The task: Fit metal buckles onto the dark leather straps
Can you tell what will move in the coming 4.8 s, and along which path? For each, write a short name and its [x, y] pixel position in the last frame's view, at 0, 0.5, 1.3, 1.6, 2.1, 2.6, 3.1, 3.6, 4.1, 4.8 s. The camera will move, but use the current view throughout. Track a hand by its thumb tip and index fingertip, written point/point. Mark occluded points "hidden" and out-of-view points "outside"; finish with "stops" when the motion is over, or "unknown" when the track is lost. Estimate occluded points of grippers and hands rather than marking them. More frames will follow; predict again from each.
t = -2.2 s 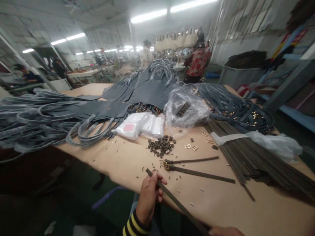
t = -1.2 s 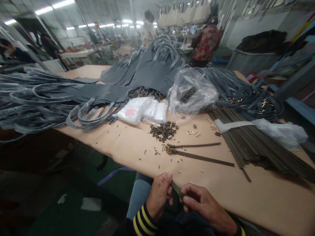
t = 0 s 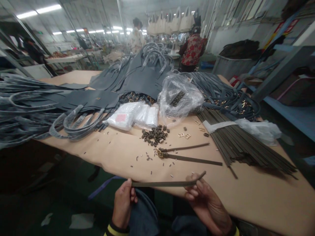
dark leather strap: [167, 184] [169, 190] [166, 189] [167, 190] [170, 191] [170, 195] [169, 199] [164, 207] [169, 194] [175, 195]
left hand: [134, 180]/[134, 193] [167, 178]/[166, 188] [169, 189]/[173, 187] [167, 187]/[174, 191] [166, 188]/[171, 193] [170, 196]/[174, 207] [168, 199]/[171, 208] [151, 191]/[154, 198] [159, 183]/[162, 185] [154, 178]/[155, 191]
right hand: [201, 183]/[196, 180] [168, 192]/[173, 198] [168, 189]/[170, 191] [166, 190]/[169, 192] [168, 191]/[171, 194] [171, 199]/[171, 203] [172, 201]/[171, 206] [172, 213]/[171, 216] [169, 194]/[172, 198] [177, 201]/[176, 206]

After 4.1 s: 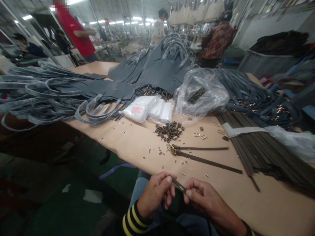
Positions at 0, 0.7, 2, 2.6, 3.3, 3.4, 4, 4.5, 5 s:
dark leather strap: [183, 189] [189, 192] [201, 175] [201, 172] [191, 179] [191, 183] [190, 186] [192, 177] [204, 163]
small dark leather keeper loop: hidden hidden hidden hidden [181, 174] [182, 178] [189, 184] hidden hidden
left hand: [173, 177]/[176, 180] [168, 171]/[168, 184] [169, 147]/[171, 147] [166, 136]/[169, 137] [185, 171]/[182, 173] [187, 175]/[186, 178] [191, 182]/[185, 183] [183, 163]/[181, 171] [174, 134]/[174, 138]
right hand: [185, 190]/[186, 194] [190, 198]/[188, 202] [189, 163]/[193, 174] [192, 158]/[193, 168] [191, 178]/[194, 189] [192, 183]/[195, 192] [188, 184]/[185, 181] [192, 175]/[195, 186] [199, 154]/[197, 163]

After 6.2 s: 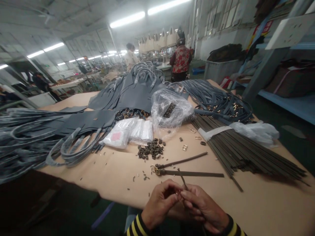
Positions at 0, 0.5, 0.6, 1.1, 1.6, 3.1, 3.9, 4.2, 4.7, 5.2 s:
dark leather strap: [196, 207] [184, 202] [191, 214] [190, 225] [192, 230] [181, 235] [176, 230] outside [183, 235] [182, 234]
gold metal buckle: [178, 195] [174, 205] [175, 205] [177, 216] [182, 224] [186, 233] [185, 226] stops
left hand: [182, 195]/[183, 194] [172, 203]/[172, 208] [171, 204]/[171, 209] [171, 212]/[171, 217] [175, 221]/[178, 228] [175, 217]/[173, 223] [173, 226]/[184, 222] [180, 233]/[186, 235] [180, 233]/outside [181, 229]/[178, 230]
right hand: [179, 189]/[182, 198] [175, 200]/[179, 207] [181, 200]/[183, 209] [188, 221]/[198, 235] [191, 226]/outside [182, 232]/outside [182, 223]/[184, 225] [177, 228]/[186, 231] [181, 227]/[185, 228] [180, 227]/[185, 229]

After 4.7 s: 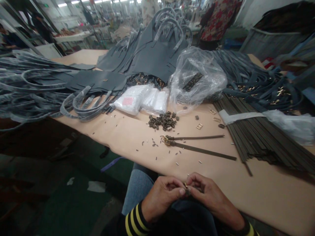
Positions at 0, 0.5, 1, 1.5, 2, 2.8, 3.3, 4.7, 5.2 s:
dark leather strap: [187, 192] [187, 191] [185, 188] [185, 189] [190, 195] [196, 192] [220, 163] [197, 146] [199, 154]
small dark leather keeper loop: hidden hidden hidden hidden hidden hidden hidden [183, 154] [184, 163]
left hand: [188, 191]/[187, 193] [189, 188]/[183, 188] [184, 183]/[179, 184] [188, 199]/[193, 184] [191, 201]/[193, 192] [189, 193]/[181, 190] [182, 163]/[178, 167] [178, 157]/[175, 163] [179, 166]/[175, 172]
right hand: [185, 186]/[188, 188] [185, 186]/[188, 188] [185, 185]/[183, 190] [188, 188]/[191, 192] [190, 192]/[194, 194] [198, 194]/[191, 195] [189, 172]/[180, 170] [188, 157]/[189, 164] [186, 168]/[186, 174]

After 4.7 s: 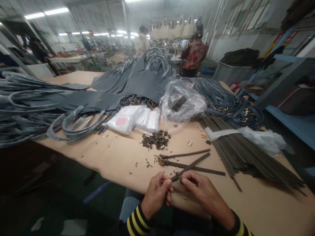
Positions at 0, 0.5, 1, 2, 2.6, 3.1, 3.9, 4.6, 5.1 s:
dark leather strap: [190, 167] [192, 175] [190, 170] [182, 156] [218, 200] [218, 208] [181, 201] [188, 186] [192, 172]
gold metal buckle: hidden hidden hidden [174, 200] [169, 196] [168, 197] [166, 199] [172, 185] [159, 167]
small dark leather keeper loop: [178, 176] [179, 185] [180, 186] [176, 179] [180, 189] [183, 198] [179, 201] hidden hidden
left hand: [174, 179]/[171, 186] [174, 190]/[172, 197] [176, 194]/[174, 202] [181, 205]/[180, 199] [179, 199]/[177, 196] [175, 191]/[174, 202] [171, 193]/[173, 199] [176, 183]/[176, 185] [168, 167]/[165, 160]
right hand: [183, 179]/[184, 186] [181, 191]/[183, 198] [180, 196]/[180, 198] [178, 196]/[182, 197] [180, 197]/[180, 200] [183, 204]/[178, 193] [181, 202]/[185, 216] [178, 184]/[181, 195] [214, 148]/[213, 148]

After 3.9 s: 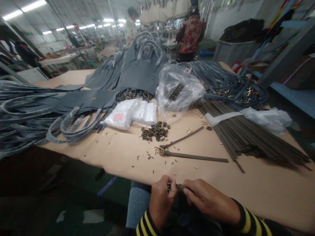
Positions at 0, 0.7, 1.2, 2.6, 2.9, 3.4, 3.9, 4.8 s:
dark leather strap: [182, 188] [188, 173] [193, 160] [194, 156] stops
dark leather strap: hidden hidden hidden [187, 193] [178, 196] [176, 197] [164, 190] [174, 198]
gold metal buckle: [169, 187] [173, 172] [161, 155] [164, 160] stops
small dark leather keeper loop: [180, 187] hidden hidden [169, 159] stops
left hand: [173, 181]/[175, 186] [177, 171]/[177, 173] [169, 157]/[165, 150] [169, 172]/[169, 182] [171, 179]/[170, 192] [156, 173]/[155, 185] [129, 174]/[127, 184] [170, 184]/[169, 196]
right hand: [183, 189]/[187, 201] [179, 172]/[183, 182] [215, 133]/[213, 133] unknown

